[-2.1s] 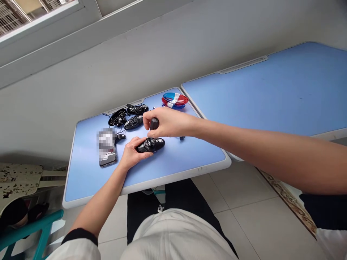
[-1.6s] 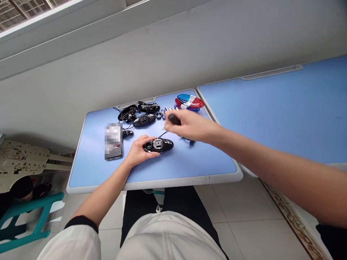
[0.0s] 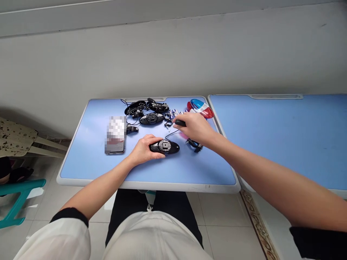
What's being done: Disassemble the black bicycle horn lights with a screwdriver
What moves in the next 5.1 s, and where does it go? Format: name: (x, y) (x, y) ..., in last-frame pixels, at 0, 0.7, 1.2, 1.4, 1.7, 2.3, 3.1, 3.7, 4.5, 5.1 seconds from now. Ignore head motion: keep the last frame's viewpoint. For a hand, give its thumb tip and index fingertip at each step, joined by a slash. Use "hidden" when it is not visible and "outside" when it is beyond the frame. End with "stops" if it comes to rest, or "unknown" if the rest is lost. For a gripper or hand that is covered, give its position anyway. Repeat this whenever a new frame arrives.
black oval horn light base: (164, 147) (169, 147) (173, 145) (171, 142) (166, 139) (166, 145) (168, 144) stops
black-handled screwdriver: (179, 124) (189, 156) (194, 162) (198, 163) (214, 162) (259, 136) (200, 157) (195, 157) stops
red, white and blue light cover: hidden (169, 153) (175, 152) (175, 153) (187, 153) (233, 123) (217, 122) stops
left hand: (166, 157)/(165, 141) (171, 158)/(171, 141) (177, 154)/(175, 141) (175, 151)/(173, 139) (170, 148)/(168, 133) (168, 153)/(168, 139) (172, 155)/(170, 138) stops
right hand: (175, 126)/(173, 125) (176, 156)/(171, 143) (177, 160)/(179, 152) (180, 163)/(179, 151) (196, 165)/(191, 147) (233, 131)/(241, 122) (185, 145)/(187, 150) (181, 146)/(185, 151) (182, 148)/(186, 153) (181, 149)/(184, 152)

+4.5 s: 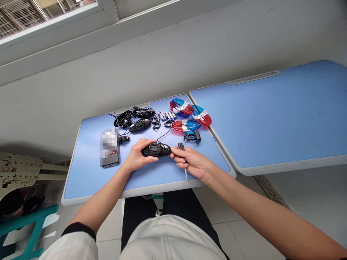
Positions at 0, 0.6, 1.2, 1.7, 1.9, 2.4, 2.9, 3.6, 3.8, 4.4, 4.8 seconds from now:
black oval horn light base: (156, 149) (156, 150) (160, 150) (158, 148) (158, 148) (158, 150) (158, 152) (159, 154) (157, 156) (154, 156) (158, 157)
black-handled screwdriver: (183, 155) (183, 156) (182, 155) (182, 155) (183, 155) (183, 156) (182, 157) (183, 155) (185, 154) (155, 154) (155, 141)
left hand: (161, 160)/(158, 143) (161, 160)/(158, 143) (167, 148)/(169, 146) (166, 129)/(166, 133) (163, 126)/(164, 130) (147, 144)/(147, 141) (147, 152)/(147, 151) (149, 153)/(146, 156) stops
right hand: (168, 149)/(173, 152) (168, 150)/(172, 153) (168, 149)/(171, 151) (169, 149)/(173, 152) (169, 149)/(175, 153) (168, 148)/(174, 151) (168, 151)/(175, 153) (168, 151)/(176, 152) (169, 153)/(173, 148) (157, 153)/(155, 156) (155, 144)/(155, 145)

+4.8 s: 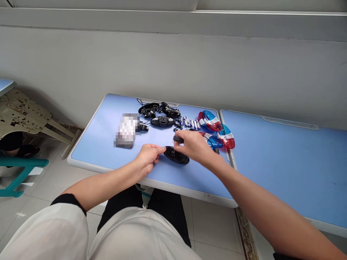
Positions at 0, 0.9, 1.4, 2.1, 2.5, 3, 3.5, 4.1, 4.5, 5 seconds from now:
black oval horn light base: (176, 155) (180, 156) (175, 146) (170, 149) (170, 150) (170, 149) (174, 147) stops
black-handled screwdriver: (178, 140) (214, 131) (205, 149) (181, 148) (175, 150) (176, 151) (206, 140) (194, 125) (209, 119) (197, 152)
white and blue battery: hidden hidden (173, 142) (170, 147) (176, 145) (183, 142) (191, 139) (190, 124) (199, 122) (199, 122)
left hand: (167, 149)/(162, 150) (181, 165)/(186, 150) (180, 133)/(184, 145) (180, 136)/(180, 148) (179, 144)/(177, 148) (179, 138)/(176, 147) (177, 137)/(182, 146) (177, 138)/(181, 146) (175, 136)/(180, 147) (175, 135)/(185, 147)
right hand: (177, 142)/(175, 143) (203, 129)/(202, 132) (193, 147)/(191, 145) (175, 149)/(172, 146) (173, 152)/(174, 148) (175, 151)/(172, 150) (190, 139)/(190, 140) (192, 128)/(189, 124) (198, 120)/(200, 120) (184, 149)/(187, 144)

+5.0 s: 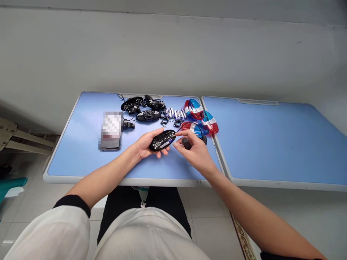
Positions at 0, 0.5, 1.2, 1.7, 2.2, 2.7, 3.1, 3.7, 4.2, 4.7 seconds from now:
black oval horn light base: (162, 140) (165, 140) (168, 141) (170, 143) (171, 143) (170, 142) (169, 142) (168, 140) (167, 140) (164, 139)
black-handled screwdriver: (187, 144) (184, 150) (179, 152) (179, 154) (178, 154) (177, 153) (180, 149) (187, 146) stops
left hand: (163, 130)/(174, 140) (165, 128)/(174, 137) (170, 133)/(172, 132) (172, 135)/(174, 135) (170, 136)/(173, 135) (168, 136)/(172, 135) (170, 134)/(171, 134) (170, 130)/(171, 134) (168, 129)/(168, 135) (161, 127)/(171, 137)
right hand: (174, 143)/(176, 137) (174, 139)/(177, 140) (176, 141)/(179, 140) (178, 144)/(180, 142) (176, 144)/(180, 145) (175, 143)/(179, 143) (175, 141)/(182, 143) (176, 136)/(179, 141) (173, 136)/(177, 140) (175, 135)/(175, 133)

